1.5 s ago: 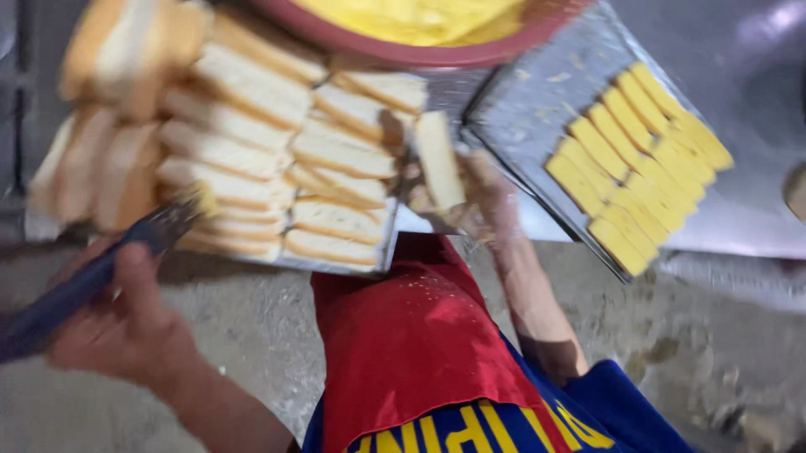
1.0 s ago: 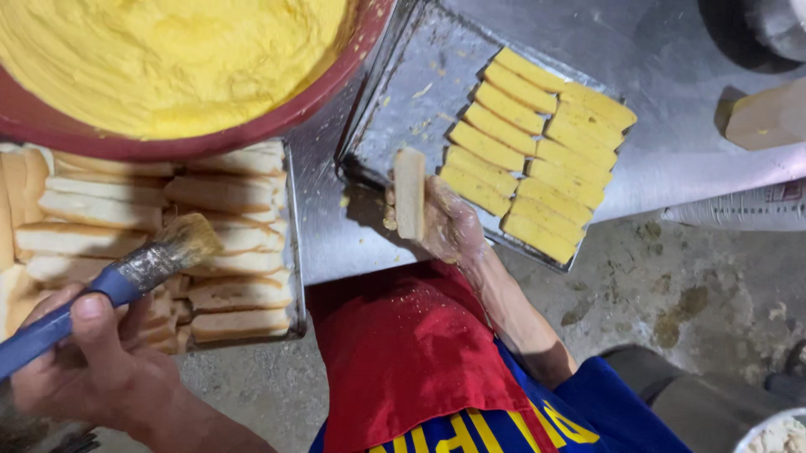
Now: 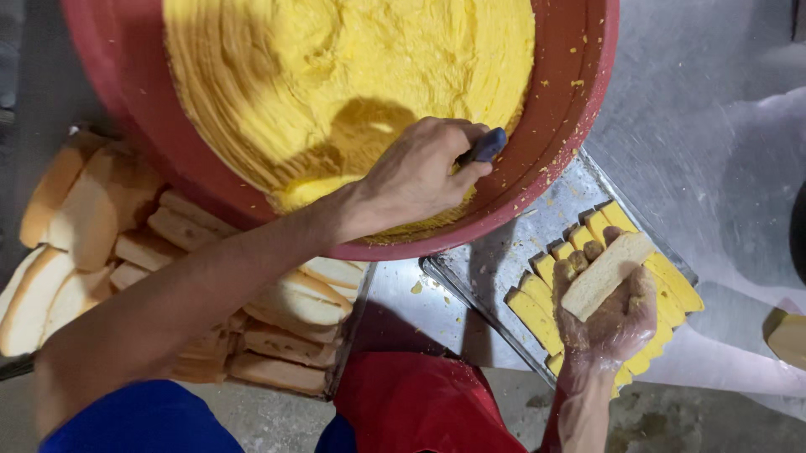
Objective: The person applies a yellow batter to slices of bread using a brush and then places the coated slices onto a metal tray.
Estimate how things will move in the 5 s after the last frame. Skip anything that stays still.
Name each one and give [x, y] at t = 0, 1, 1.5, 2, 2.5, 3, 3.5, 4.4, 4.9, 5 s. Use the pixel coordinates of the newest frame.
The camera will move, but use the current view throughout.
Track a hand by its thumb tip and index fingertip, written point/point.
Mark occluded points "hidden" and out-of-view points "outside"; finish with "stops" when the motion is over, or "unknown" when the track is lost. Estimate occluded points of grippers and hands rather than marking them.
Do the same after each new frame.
blue-handled pastry brush: [482, 148] [543, 236] [569, 208] [524, 362] [517, 375] [534, 194] [525, 97] [426, 143] [563, 297] [543, 355]
bread slice: [607, 276] [539, 242] [539, 233] [546, 213] [554, 221] [519, 237] [532, 237] [604, 245] [571, 235] [565, 244]
left hand: [482, 169]/[478, 167] [562, 292]/[569, 288] [595, 214]/[599, 201] [502, 329]/[542, 330] [539, 361]/[559, 352] [555, 228]/[555, 212] [551, 146]/[546, 136] [442, 159]/[440, 170] [566, 286]/[597, 286] [544, 317]/[569, 316]
right hand: [643, 270]/[611, 234] [585, 222]/[560, 183] [579, 211]/[552, 181] [586, 206]/[564, 166] [600, 207]/[561, 175] [566, 212]/[532, 181] [571, 217]/[521, 196] [655, 256]/[634, 217] [612, 217]/[573, 181] [616, 224]/[576, 188]

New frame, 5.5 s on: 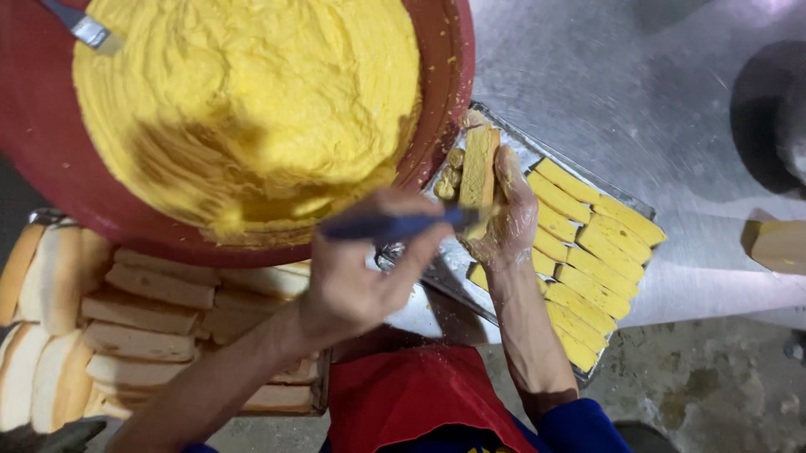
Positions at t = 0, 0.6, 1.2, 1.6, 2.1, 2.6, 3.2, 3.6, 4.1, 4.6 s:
blue-handled pastry brush: [405, 225] [411, 251] [393, 151] [335, 95] [305, 128] [478, 230] [419, 213] [408, 255] [420, 273] [334, 300]
bread slice: [477, 176] [462, 183] [456, 206] [464, 216] [498, 204] [494, 197] [510, 299] [511, 296] [504, 290] [483, 280]
left hand: [439, 252]/[437, 230] [436, 258]/[429, 243] [423, 154]/[421, 151] [361, 113]/[353, 107] [327, 141]/[331, 144] [505, 243]/[515, 232] [453, 220]/[443, 215] [439, 262]/[433, 248] [445, 279]/[439, 263] [367, 289]/[354, 279]
right hand: [510, 157]/[472, 150] [502, 148]/[465, 128] [489, 171]/[445, 160] [531, 182]/[457, 176] [571, 168]/[503, 168] [564, 191]/[496, 185] [492, 314]/[488, 268] [506, 315]/[527, 256] [506, 305]/[502, 271] [614, 259]/[625, 239]

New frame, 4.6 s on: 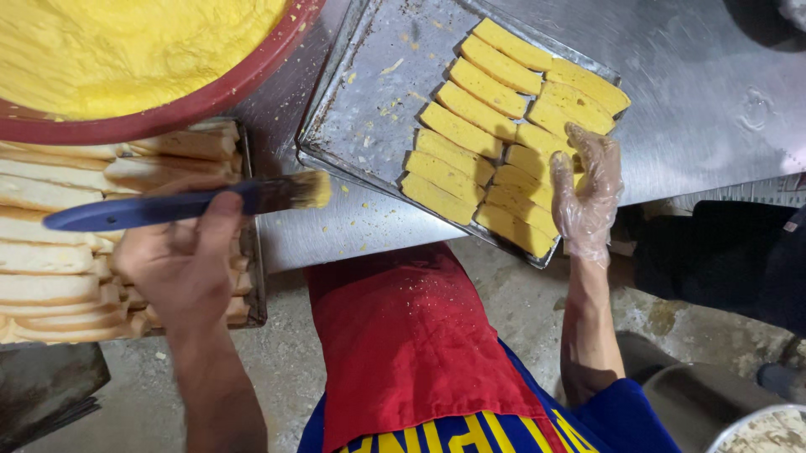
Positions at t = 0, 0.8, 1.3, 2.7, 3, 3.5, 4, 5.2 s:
blue-handled pastry brush: [195, 205] outside outside outside outside outside outside outside
pair of bread slices: [188, 324] [188, 324] [188, 324] [188, 324] [164, 306] [161, 306] [234, 249] [410, 119]
left hand: [240, 192]/[222, 182] [22, 265]/[21, 267] outside outside outside outside outside outside
right hand: [556, 156]/[570, 131] [408, 168]/[404, 157] [190, 230]/[154, 210] [212, 301]/[131, 264] [226, 303]/[139, 269] [228, 304]/[126, 280] [291, 274]/[211, 180] [189, 181]/[148, 135]

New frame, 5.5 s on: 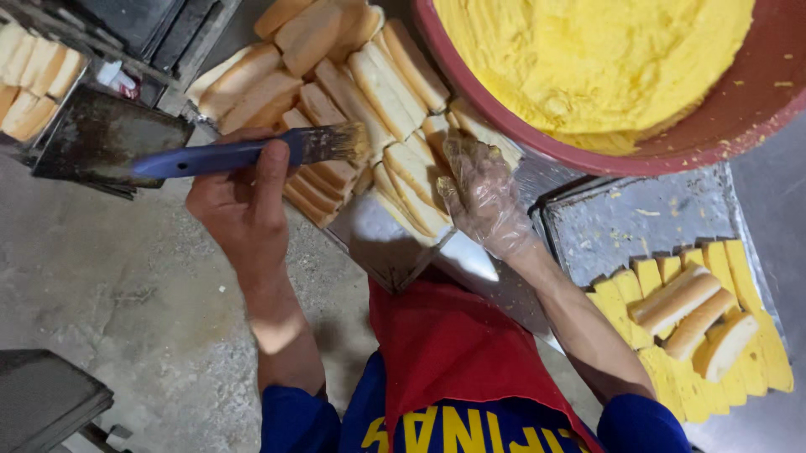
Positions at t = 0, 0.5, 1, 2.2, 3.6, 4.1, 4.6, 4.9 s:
blue-handled pastry brush: [252, 154] [250, 155] [250, 155] [273, 160] [488, 133] [528, 99] [636, 150] [620, 123]
bread slice: [699, 323] [699, 323] [699, 323] [699, 323] [723, 391] [772, 408] [713, 315] [724, 310]
thin bread slice: [443, 141] [438, 150] [513, 173] [387, 165] hidden hidden hidden hidden
left hand: [271, 143]/[262, 133] [276, 147]/[266, 134] [275, 147]/[268, 133] [300, 157]/[292, 149] [474, 140]/[459, 122] [539, 108]/[531, 105] [648, 170]/[639, 158] [632, 151]/[623, 152]
right hand: [441, 182]/[452, 137] [423, 192]/[420, 128] [511, 193]/[514, 148] [381, 187]/[415, 133] [695, 384]/[727, 376] outside/[790, 374] [753, 329]/[719, 294] [765, 323]/[737, 278]

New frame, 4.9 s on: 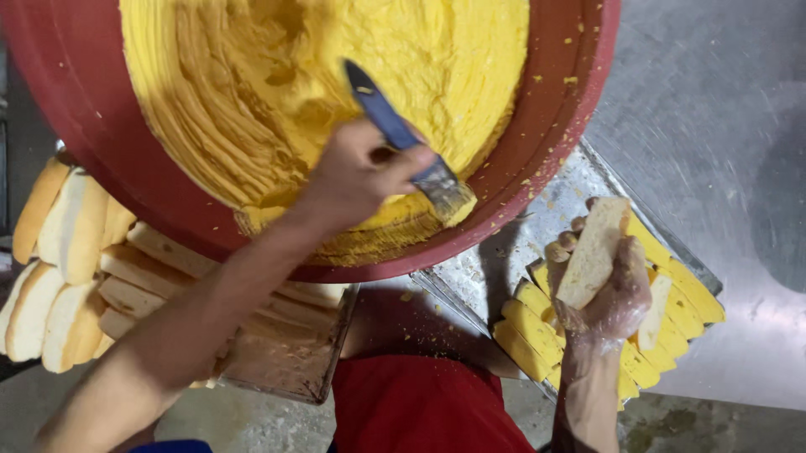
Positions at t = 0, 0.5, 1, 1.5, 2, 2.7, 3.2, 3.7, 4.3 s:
blue-handled pastry brush: [405, 141] [554, 275] [510, 311] [487, 307] [424, 147] [516, 320] [510, 325] [478, 143] [416, 168]
bread slice: [593, 252] [556, 207] [535, 223] [513, 184] [589, 254] [586, 200] [564, 226] [545, 242] [604, 249]
left hand: [428, 164]/[427, 162] [562, 270]/[583, 257] [532, 292]/[537, 289] [492, 299]/[500, 300] [432, 173]/[418, 187] [528, 310]/[538, 298] [551, 324]/[562, 308] [514, 153]/[513, 136] [434, 198]/[429, 194]
right hand: [636, 241]/[600, 205] [581, 199]/[556, 174] [565, 201]/[533, 175] [549, 176]/[521, 149] [632, 230]/[593, 209] [630, 190]/[591, 158] [590, 201]/[552, 164] [573, 217]/[534, 182] [638, 240]/[598, 202]

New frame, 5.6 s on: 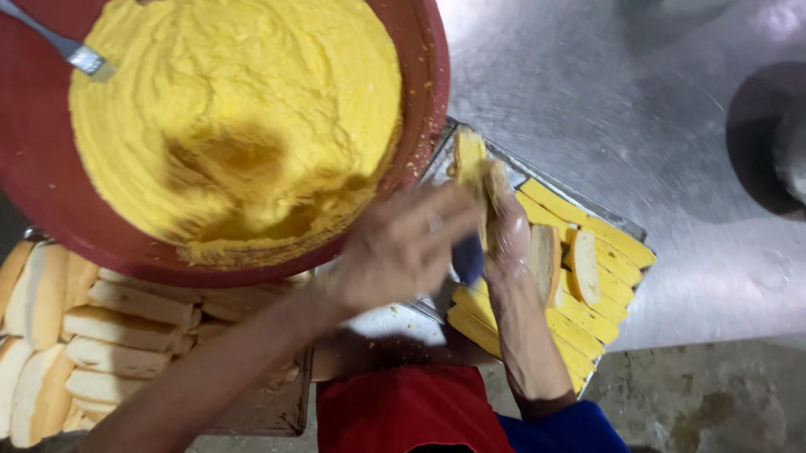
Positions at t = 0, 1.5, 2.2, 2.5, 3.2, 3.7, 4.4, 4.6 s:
blue-handled pastry brush: [470, 239] [378, 119] [433, 216] [292, 188] [259, 222] [232, 230] [193, 219] [180, 184]
bread slice: [471, 170] [462, 215] [488, 200] [529, 128] [477, 145] [490, 151] stops
bread slice: [583, 266] [583, 266] [583, 266] [583, 266] [583, 266] [583, 266] [588, 240] [595, 230]
left hand: [452, 219]/[479, 211] [408, 125]/[410, 127] [456, 218]/[454, 210] [332, 193]/[321, 176] [297, 224]/[288, 201] [273, 230]/[261, 216] [218, 203]/[210, 190] [226, 178]/[226, 177]
right hand: [503, 169]/[476, 170] [478, 192]/[451, 158] [507, 191]/[491, 162] [515, 150]/[526, 108] [483, 173]/[488, 131] [523, 157]/[540, 121] [586, 236]/[597, 221] [605, 223]/[591, 197]

